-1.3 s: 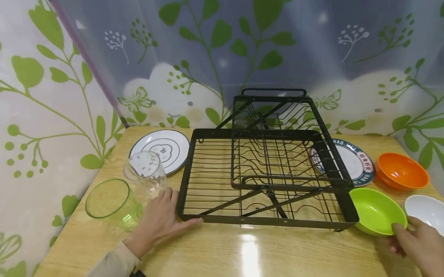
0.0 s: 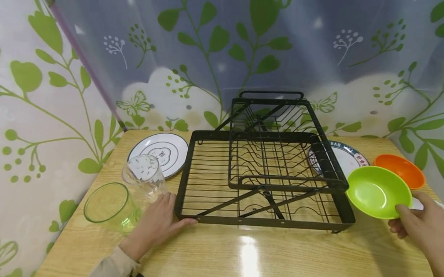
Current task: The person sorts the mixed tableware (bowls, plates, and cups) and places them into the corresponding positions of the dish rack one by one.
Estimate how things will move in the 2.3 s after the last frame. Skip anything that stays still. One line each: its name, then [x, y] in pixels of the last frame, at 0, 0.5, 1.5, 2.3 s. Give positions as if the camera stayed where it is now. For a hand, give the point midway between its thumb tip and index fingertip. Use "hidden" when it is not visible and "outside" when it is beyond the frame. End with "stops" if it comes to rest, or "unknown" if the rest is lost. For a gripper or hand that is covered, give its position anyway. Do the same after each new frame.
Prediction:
lime green bowl: [379, 192] [359, 176] [310, 166] [302, 170]
right hand: [395, 194] [375, 180] [323, 173] [316, 166]

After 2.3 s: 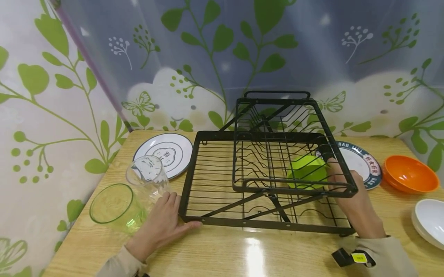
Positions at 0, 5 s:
white bowl: [432, 222] [420, 212]
right hand: [323, 168] [424, 228]

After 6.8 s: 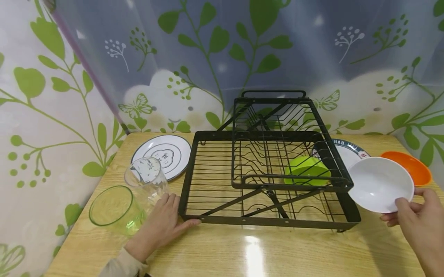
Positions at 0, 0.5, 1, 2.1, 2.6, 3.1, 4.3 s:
white bowl: [380, 185] [376, 185] [363, 184] [316, 182] [316, 182] [311, 186] [311, 187]
right hand: [392, 193] [388, 195] [381, 190] [331, 184] [328, 184] stops

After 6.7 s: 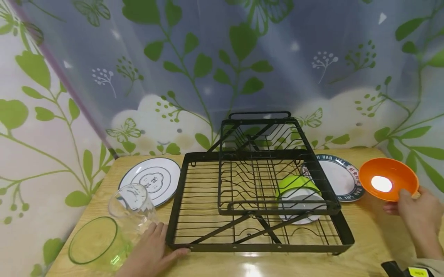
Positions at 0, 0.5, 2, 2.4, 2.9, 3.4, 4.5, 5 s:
orange bowl: [388, 179] [375, 184] [334, 217] [315, 212] [306, 215] stops
right hand: [400, 185] [389, 186] [357, 211] [331, 215] [321, 208] [321, 212] [342, 195] [337, 197]

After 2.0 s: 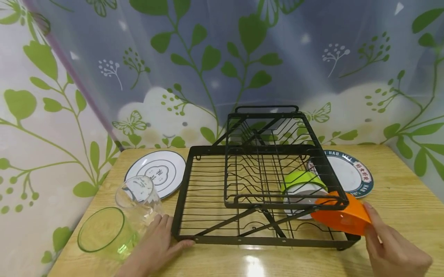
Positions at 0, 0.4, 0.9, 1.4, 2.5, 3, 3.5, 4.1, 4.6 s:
orange bowl: [341, 213] [322, 208] [313, 211] stops
white plate with teal lettered rim: [343, 174] [343, 174] [343, 174] [343, 174] [343, 174] [343, 174] [342, 176] [353, 177] [365, 172]
right hand: [364, 209] [338, 211] [328, 205] [327, 208] [348, 192] [343, 193] [346, 201] [353, 194] [362, 189]

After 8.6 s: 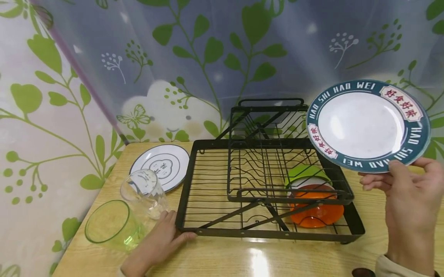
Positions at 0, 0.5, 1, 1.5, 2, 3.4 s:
white plate with teal lettered rim: [367, 126] [359, 115] [332, 118] [309, 145] [300, 152] [290, 154]
right hand: [389, 154] [381, 150] [361, 151] [349, 156] [345, 157] [336, 160]

